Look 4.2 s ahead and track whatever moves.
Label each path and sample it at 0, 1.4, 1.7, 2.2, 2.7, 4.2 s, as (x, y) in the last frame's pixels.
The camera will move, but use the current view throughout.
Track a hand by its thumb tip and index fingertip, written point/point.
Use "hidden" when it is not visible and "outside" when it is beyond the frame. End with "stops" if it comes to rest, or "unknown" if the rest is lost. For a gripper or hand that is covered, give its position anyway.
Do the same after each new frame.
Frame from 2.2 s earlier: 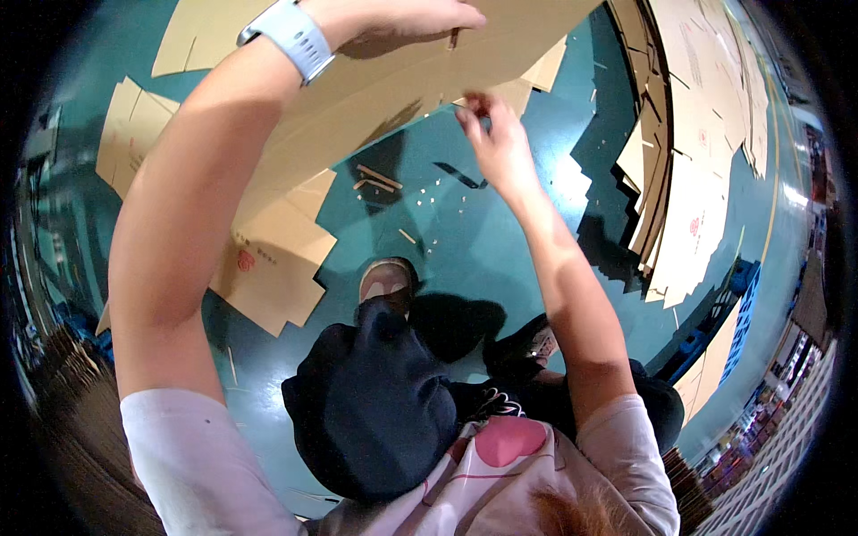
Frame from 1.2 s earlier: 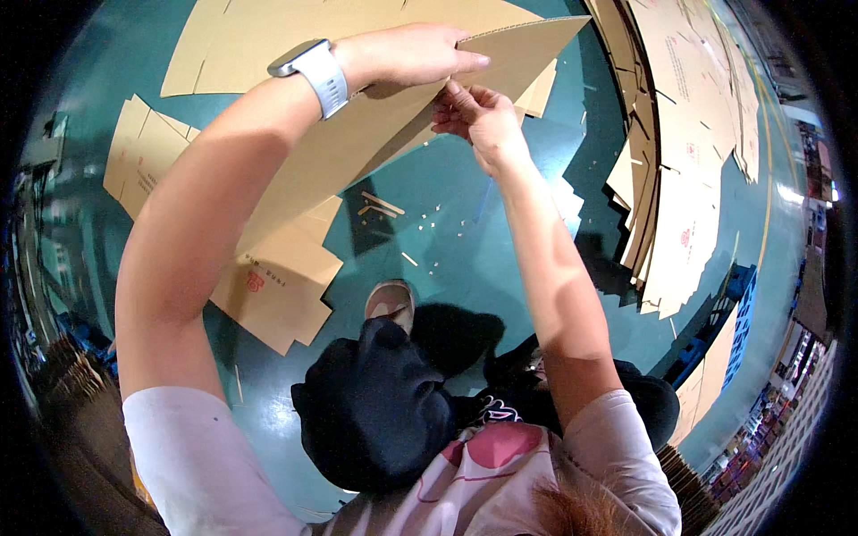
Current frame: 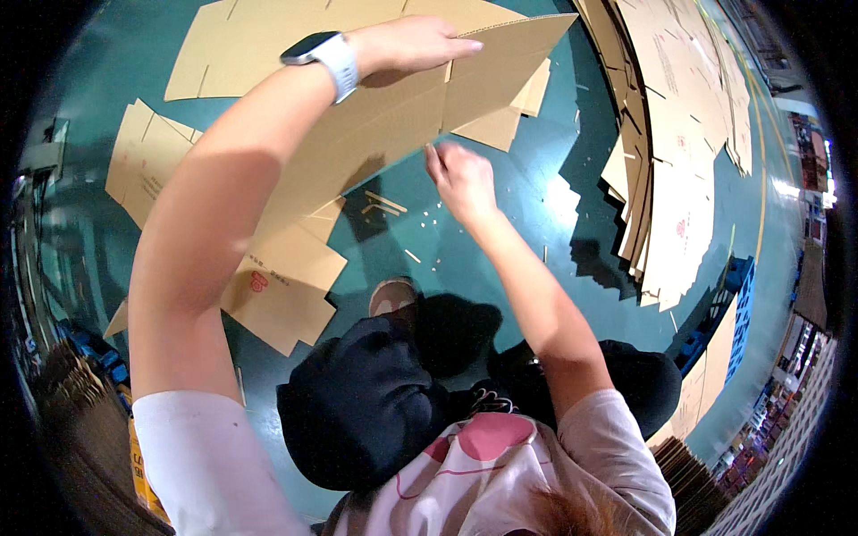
printed flat cardboard box blank: (369, 127) (300, 163) (306, 162) (317, 161) (347, 151) (360, 126)
left hand: (483, 49)/(446, 55) (278, 155)/(288, 134) (285, 165)/(294, 143) (303, 161)/(309, 138) (332, 163)/(331, 146) (335, 131)/(337, 109)
right hand: (434, 164)/(439, 157) (342, 144)/(347, 138) (344, 148)/(352, 142) (316, 169)/(319, 184) (331, 163)/(329, 177) (333, 149)/(338, 158)

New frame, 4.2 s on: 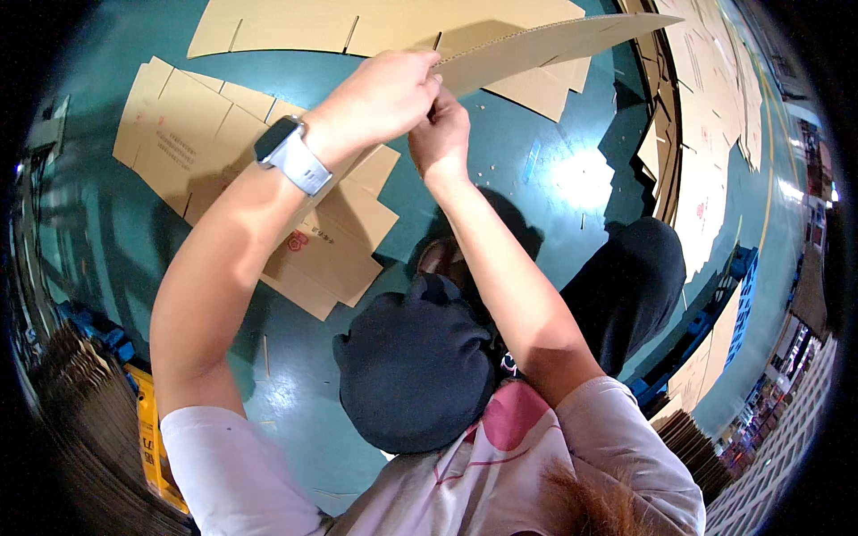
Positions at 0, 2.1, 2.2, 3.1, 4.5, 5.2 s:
printed flat cardboard box blank: (449, 78) (357, 165) (354, 167) (367, 157) (348, 146) (501, 66)
left hand: (438, 76)/(430, 58) (355, 140)/(332, 149) (346, 139)/(321, 151) (345, 180)/(359, 171) (329, 217)/(325, 195) (477, 73)/(499, 23)
right hand: (410, 98)/(413, 108) (387, 146)/(390, 135) (379, 158)/(381, 154) (367, 167)/(372, 177) (356, 171)/(357, 161) (520, 175)/(535, 174)

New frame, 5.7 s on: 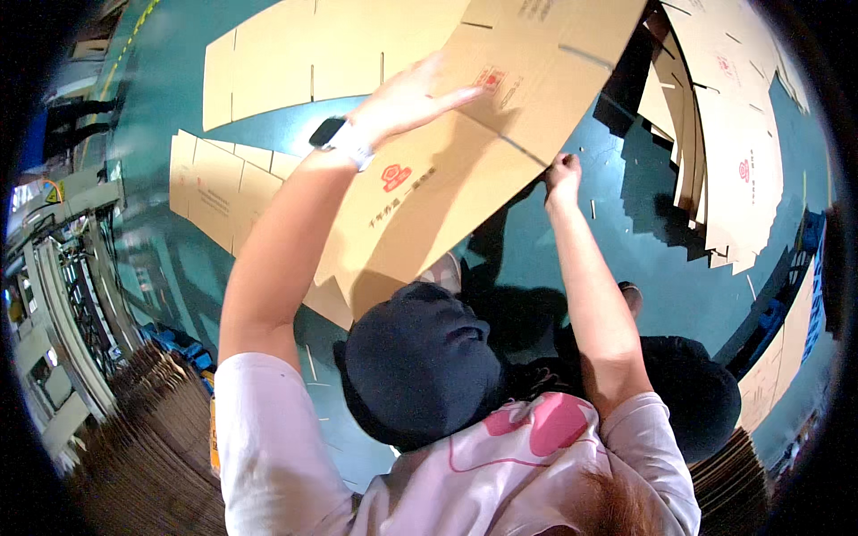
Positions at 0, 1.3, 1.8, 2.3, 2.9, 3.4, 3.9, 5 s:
printed flat cardboard box blank: (483, 121) (753, 121) (741, 153) (720, 134) (727, 96) stops
flat cardboard box blank: (335, 47) (335, 47) (335, 47) (335, 47) (335, 47) (344, 36) (340, 42) (411, 46)
thin dark metal blade: hidden hidden (746, 296) (705, 289) (604, 256) (581, 246) stops
left hand: (466, 110)/(440, 67) (605, 77)/(599, 64) (653, 105)/(649, 99) (635, 110)/(631, 106) (561, 128)/(537, 122) (392, 98)/(399, 100) (402, 102)/(414, 105) (420, 8)/outside

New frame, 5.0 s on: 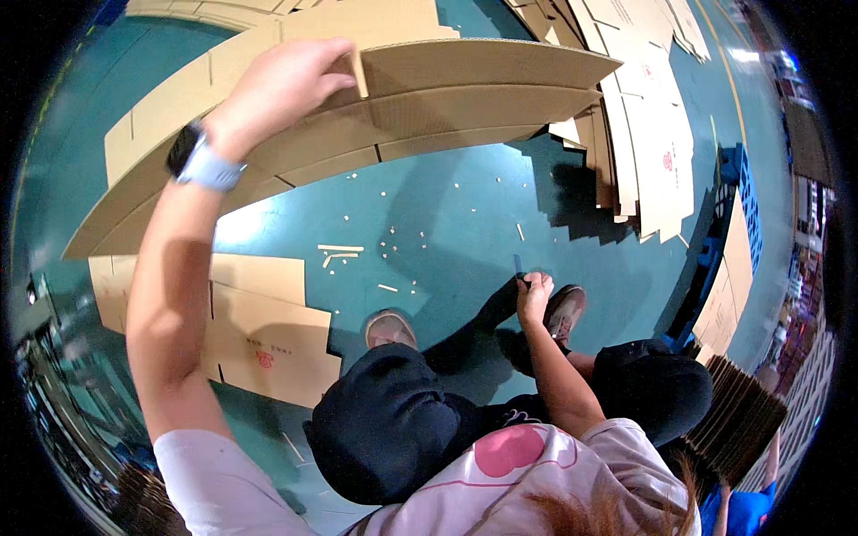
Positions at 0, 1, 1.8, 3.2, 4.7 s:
flat cardboard box blank: (335, 121) (307, 170) (319, 174) (537, 135) (561, 134)
thin dark metal blade: (519, 269) (372, 131) (374, 139) (620, 122) (625, 122)
left hand: (344, 77)/(341, 61) (374, 73)/(358, 72) (373, 74)/(365, 75) (564, 93)/(552, 79) (579, 96)/(564, 77)
right hand: (519, 283)/(529, 277) (395, 144)/(399, 133) (404, 148)/(409, 138) (590, 129)/(595, 121) (603, 114)/(592, 116)

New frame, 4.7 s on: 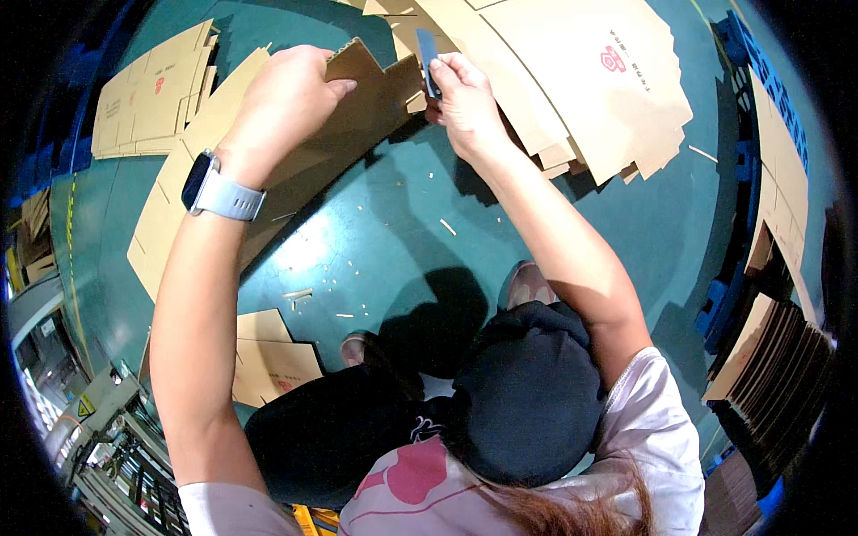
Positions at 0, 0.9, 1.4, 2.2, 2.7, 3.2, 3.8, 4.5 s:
thin dark metal blade: (428, 62) (418, 59) (421, 70) (412, 68) (413, 77) (405, 75) (404, 84) (397, 78)
left hand: (349, 82)/(330, 73) (351, 78)/(334, 64) (350, 78)/(334, 63) (359, 72)/(339, 65) (360, 73)/(345, 65) (358, 74)/(346, 64) unknown
right hand: (432, 61)/(422, 72) (424, 61)/(415, 75) (422, 73)/(414, 82) (417, 66)/(407, 78) (413, 78)/(405, 92) (409, 66)/(404, 82) (404, 90)/(398, 104) (401, 77)/(398, 91)

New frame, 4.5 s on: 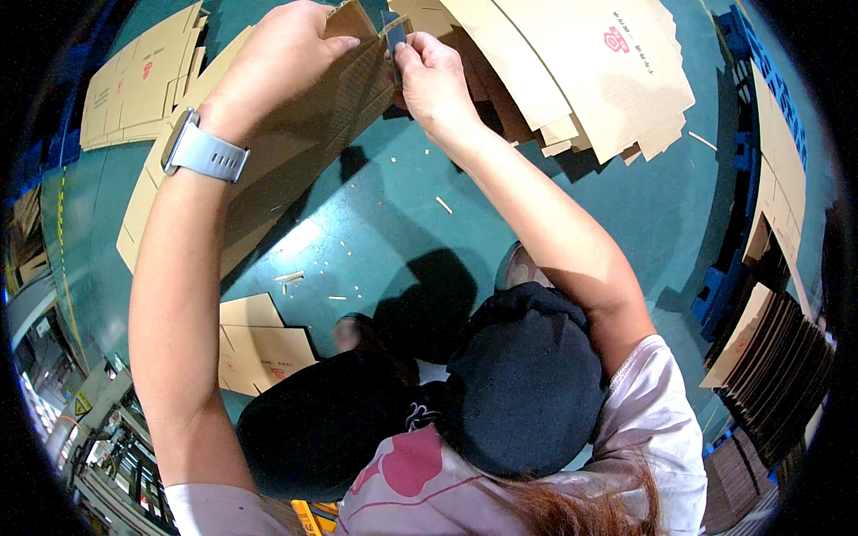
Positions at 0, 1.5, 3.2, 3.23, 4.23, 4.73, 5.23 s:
flat cardboard box blank: (284, 154) (296, 146) (197, 235) (196, 240) (212, 163) (203, 221) (205, 230)
thin dark metal blade: (395, 46) (447, 225) stops
left hand: (353, 41)/(335, 30) (363, 50)/(348, 42) (167, 219)/(164, 218) (168, 221)/(166, 221) (177, 221)/(180, 189) (187, 200)/(192, 189) (193, 203)/(199, 191)
right hand: (398, 49)/(395, 63) (411, 45)/(398, 36) (434, 219)/(441, 203) (418, 215)/(427, 202) (210, 187)/(218, 199) (227, 172)/(226, 185) (223, 179)/(227, 190)

